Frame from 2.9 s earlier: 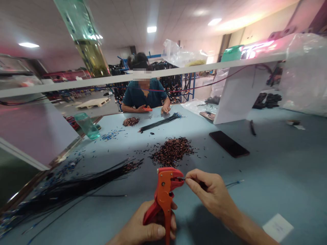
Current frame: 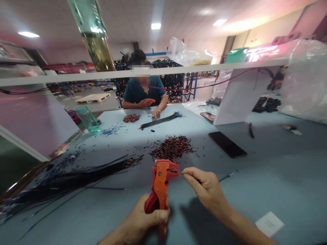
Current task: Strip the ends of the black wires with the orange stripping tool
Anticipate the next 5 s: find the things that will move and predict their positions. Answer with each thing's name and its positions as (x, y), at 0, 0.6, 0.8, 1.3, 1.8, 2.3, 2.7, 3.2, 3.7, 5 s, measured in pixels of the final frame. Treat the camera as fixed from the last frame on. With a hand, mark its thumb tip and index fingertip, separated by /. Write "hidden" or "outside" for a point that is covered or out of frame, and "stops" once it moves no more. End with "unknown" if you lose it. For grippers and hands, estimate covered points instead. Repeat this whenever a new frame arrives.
orange and red wire stripping tool: (161, 189) (156, 181) (158, 182) (159, 185) (173, 202) (172, 200) (172, 199) (171, 199) (171, 197) (170, 195)
black wire with blue tip: (205, 184) (197, 190) (195, 188) (195, 190) (205, 207) (208, 205) (206, 204) (207, 204) (206, 203) (205, 206)
left hand: (168, 215)/(166, 210) (163, 207)/(167, 195) (162, 210)/(168, 197) (165, 213)/(169, 199) (162, 205)/(168, 189) (160, 202)/(164, 186) (160, 201)/(164, 185) (160, 201)/(164, 187) (161, 199)/(163, 188) (159, 196)/(161, 197)
right hand: (185, 174)/(182, 180) (181, 181)/(177, 186) (178, 184)/(172, 189) (179, 180)/(181, 188) (173, 191)/(177, 189) (172, 196)/(178, 194) (170, 197)/(178, 198) (169, 198)/(176, 202) (168, 197)/(171, 202) (174, 199)/(179, 205)

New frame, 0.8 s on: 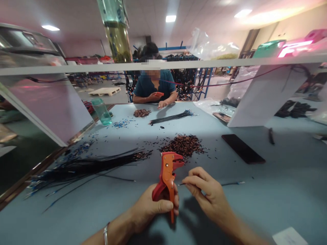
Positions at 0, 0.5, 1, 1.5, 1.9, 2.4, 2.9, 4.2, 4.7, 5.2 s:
orange and red wire stripping tool: (168, 178) (170, 181) (182, 200) (182, 198) (181, 196) (181, 196) (180, 195) (179, 192) (177, 187) (160, 172)
black wire with blue tip: (207, 189) (206, 191) (218, 210) (221, 208) (220, 207) (220, 207) (220, 206) (218, 209) (218, 208) (218, 200)
left hand: (174, 207)/(178, 194) (176, 209)/(178, 196) (170, 201)/(177, 186) (169, 197)/(174, 183) (169, 196)/(173, 181) (169, 196)/(173, 184) (170, 195)/(173, 184) (168, 191)/(169, 193) (167, 194)/(168, 194) (166, 190)/(167, 181)
right hand: (189, 182)/(182, 187) (190, 179)/(191, 187) (184, 189)/(187, 188) (183, 193)/(189, 193) (181, 194)/(188, 196) (179, 196)/(186, 200) (178, 194)/(180, 199) (184, 197)/(189, 204) (181, 189)/(188, 200) (185, 179)/(183, 180)

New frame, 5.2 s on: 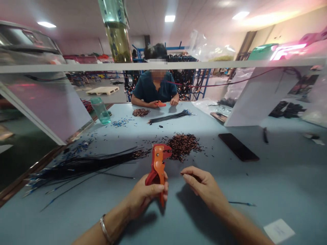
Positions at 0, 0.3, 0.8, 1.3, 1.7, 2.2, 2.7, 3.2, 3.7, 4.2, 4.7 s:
orange and red wire stripping tool: (159, 169) (165, 174) (168, 179) (169, 181) (169, 182) stops
black wire with blue tip: (214, 194) (217, 181) (211, 180) (211, 179) (212, 182) (214, 183) (214, 184) (213, 184) (213, 184) (209, 186) (207, 185)
left hand: (165, 186)/(166, 178) (166, 200)/(173, 189) (170, 209)/(177, 196) (170, 210)/(177, 197) (171, 212)/(177, 198) (174, 211)/(176, 202) (175, 209)/(175, 203) (175, 206)/(171, 204) (176, 204)/(170, 205) (176, 202)/(169, 205) (178, 208)/(167, 209)
right hand: (183, 175)/(181, 176) (195, 167)/(191, 167) (197, 168)/(192, 171) (193, 170)/(187, 171) (195, 170)/(190, 173) (196, 170)/(189, 173) (197, 170)/(189, 173) (198, 172)/(188, 173) (198, 172)/(189, 175) (196, 172)/(190, 176) (195, 173)/(190, 176)

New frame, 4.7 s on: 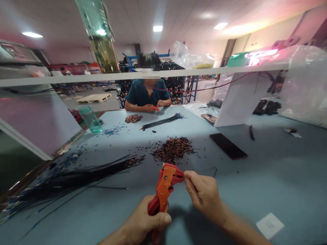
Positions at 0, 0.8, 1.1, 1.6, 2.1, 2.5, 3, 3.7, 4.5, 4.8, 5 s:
orange and red wire stripping tool: (163, 192) (157, 180) (156, 180) (164, 189) (172, 197) stops
left hand: (172, 217)/(163, 219) (163, 203)/(164, 197) (163, 204)/(164, 195) (162, 201)/(163, 189) (160, 202)/(164, 186) (161, 201)/(165, 186) (160, 200)/(165, 186) (161, 198)/(164, 189) (159, 198)/(163, 193) stops
right hand: (188, 177)/(183, 181) (187, 174)/(184, 175) (185, 175)/(183, 178) (178, 180)/(179, 189) (173, 193)/(179, 198) (171, 194)/(178, 199) (170, 194)/(174, 199) (169, 197)/(172, 200) (171, 197)/(175, 200) stops

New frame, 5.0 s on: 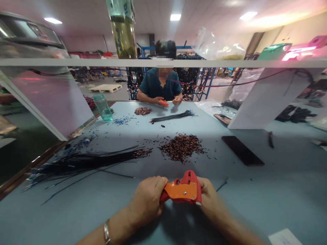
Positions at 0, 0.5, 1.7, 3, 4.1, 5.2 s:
orange and red wire stripping tool: (178, 191) (169, 176) (174, 189) (178, 193) stops
left hand: (164, 191)/(168, 188) (161, 186)/(164, 183) (165, 192)/(169, 182) (165, 188)/(169, 180) (164, 187)/(169, 180) (163, 188)/(167, 185)
right hand: (179, 193)/(181, 195) (183, 183)/(184, 191) (185, 178)/(186, 182) (178, 191)/(182, 193) (178, 191)/(184, 198) (179, 192)/(182, 198)

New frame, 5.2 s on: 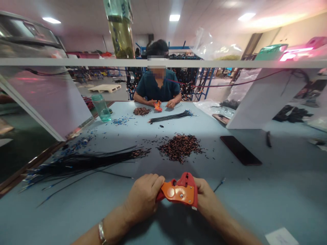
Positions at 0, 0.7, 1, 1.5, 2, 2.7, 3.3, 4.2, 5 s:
orange and red wire stripping tool: (175, 192) (175, 187) (166, 173) (142, 159) (144, 159) (145, 160) (160, 171) (176, 189) (166, 182)
black wire with blue tip: (208, 193) (206, 193) (201, 187) (207, 184) (208, 185) (200, 191) (204, 177) (203, 183) (202, 185)
left hand: (161, 188)/(165, 185) (159, 192)/(163, 192) (157, 186)/(161, 181) (154, 170)/(152, 166) (155, 171)/(154, 167) (156, 172)/(154, 167) (166, 196)/(167, 186) (156, 192)/(167, 177) (169, 212)/(173, 199)
right hand: (176, 192)/(179, 198) (173, 190)/(185, 202) (180, 180)/(179, 183) (192, 183)/(185, 188) (191, 175)/(191, 179) (184, 181)/(180, 185) (192, 173)/(193, 178) (189, 176)/(187, 181) (188, 179)/(189, 186)

